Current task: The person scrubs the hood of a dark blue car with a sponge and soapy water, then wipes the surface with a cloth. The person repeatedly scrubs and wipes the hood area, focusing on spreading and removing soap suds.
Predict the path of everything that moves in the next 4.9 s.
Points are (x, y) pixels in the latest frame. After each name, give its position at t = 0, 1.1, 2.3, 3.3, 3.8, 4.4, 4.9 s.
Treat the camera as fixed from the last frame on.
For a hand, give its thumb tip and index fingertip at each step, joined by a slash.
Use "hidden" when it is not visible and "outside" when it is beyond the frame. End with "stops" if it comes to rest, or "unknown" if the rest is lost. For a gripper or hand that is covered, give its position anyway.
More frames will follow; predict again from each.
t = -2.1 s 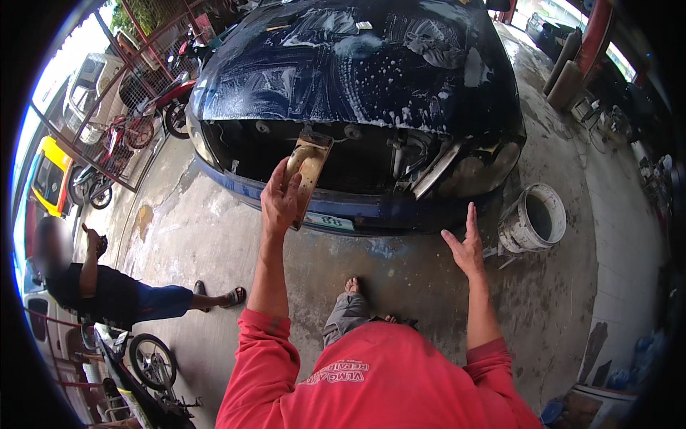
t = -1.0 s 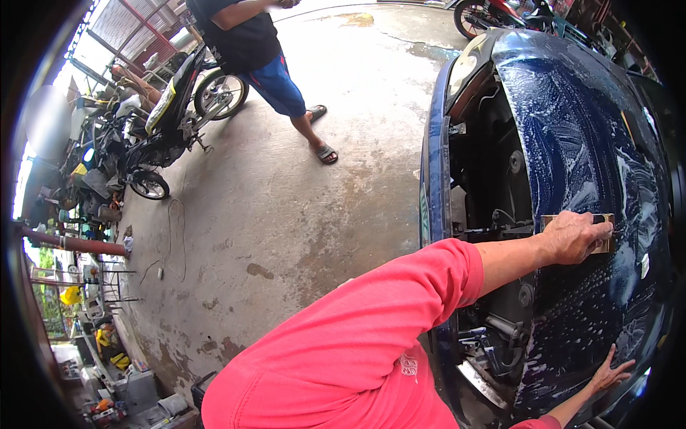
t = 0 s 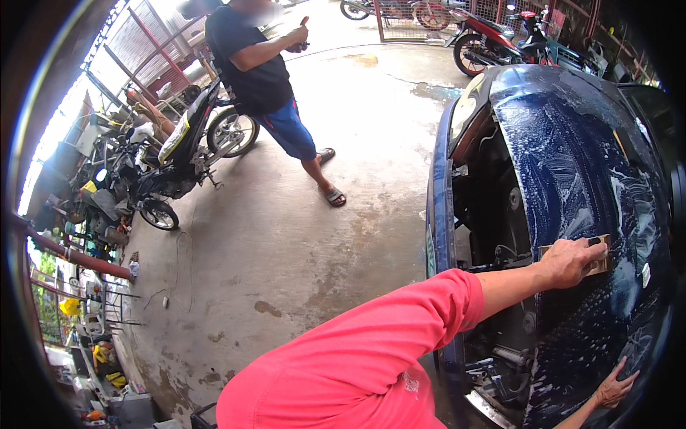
wooden sanding block with handle: (579, 257) (575, 245) (590, 298) (607, 304) (581, 210) (591, 217) (579, 225)
gray cloth rag: (638, 347) outside hidden (647, 347) stops
left hand: (591, 266)/(601, 249) (584, 235)/(595, 219) (600, 295)/(608, 272) (611, 306)/(618, 299) (573, 201)/(591, 192) (584, 201)/(602, 194) (567, 214)/(589, 204)

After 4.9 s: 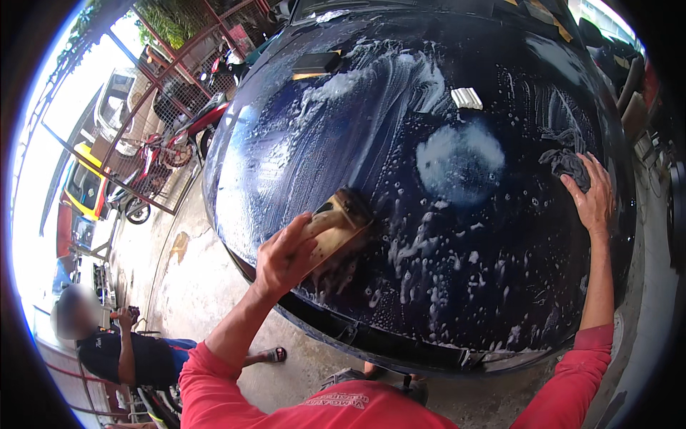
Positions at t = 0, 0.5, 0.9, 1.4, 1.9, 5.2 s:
wooden sanding block with handle: (333, 230) (355, 158) (354, 84) (339, 157) (351, 206) (429, 156)
left hand: (315, 241)/(310, 211) (348, 158)/(339, 127) (353, 70)/(346, 60) (327, 150)/(328, 128) (348, 211)/(335, 180) (251, 183)/(255, 157)
right hand: (567, 176)/(583, 155) (568, 175)/(584, 154) (570, 174)/(585, 154) (568, 174)/(583, 154) (574, 167)/(591, 141) (420, 126)/(425, 110)

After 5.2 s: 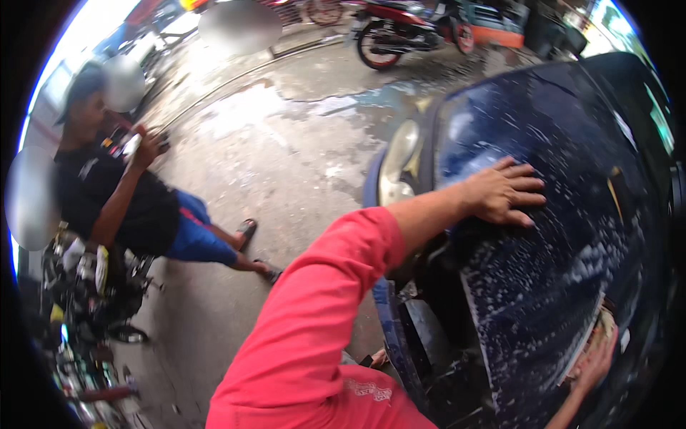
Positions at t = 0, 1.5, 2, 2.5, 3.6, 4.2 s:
wooden sanding block with handle: (593, 345) (580, 350) (541, 370) (585, 329) (631, 267) (613, 292)
left hand: (529, 229)/(543, 200) (520, 214)/(529, 184) unknown
right hand: (610, 335)/(616, 322) (591, 355)/(605, 340) (541, 380)/(564, 368) (599, 325)/(613, 317) (645, 256)/(643, 251) (632, 283)/(632, 275)

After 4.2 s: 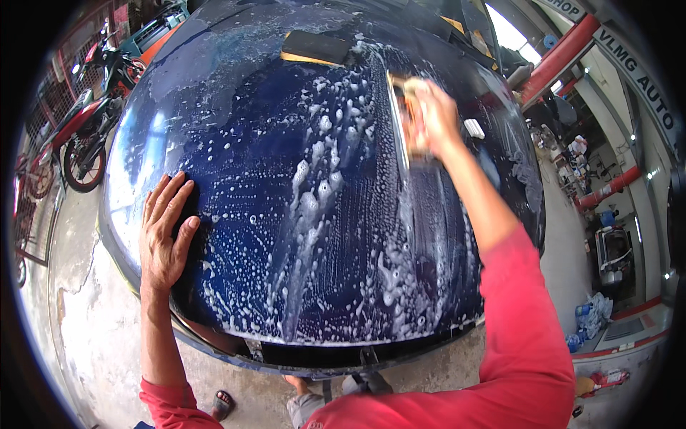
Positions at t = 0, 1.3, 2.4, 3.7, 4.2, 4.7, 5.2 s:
wooden sanding block with handle: (407, 120) (423, 190) (425, 153) (401, 106) (411, 121) (435, 255) (427, 161)
right hand: (419, 91)/(411, 85) (444, 166)/(433, 142) (440, 131)/(432, 110) (409, 82)/(406, 67) (423, 95)/(416, 80) (450, 245)/(447, 221) (435, 144)/(434, 125)

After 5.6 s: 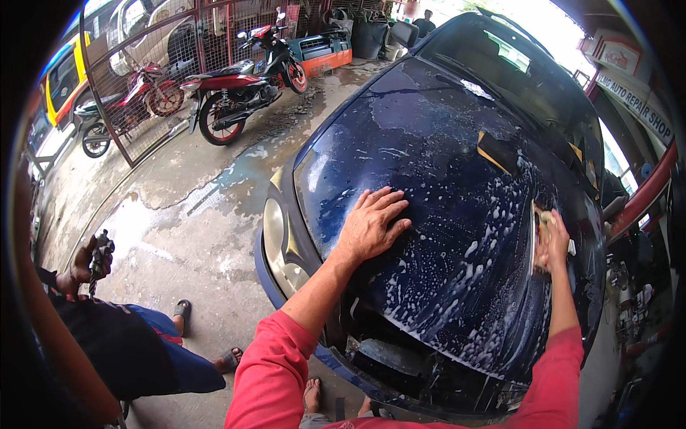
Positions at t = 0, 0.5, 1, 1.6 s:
wooden sanding block with handle: (542, 238) (531, 255) stops
right hand: (551, 224)/(552, 211) (542, 240)/(546, 226) stops

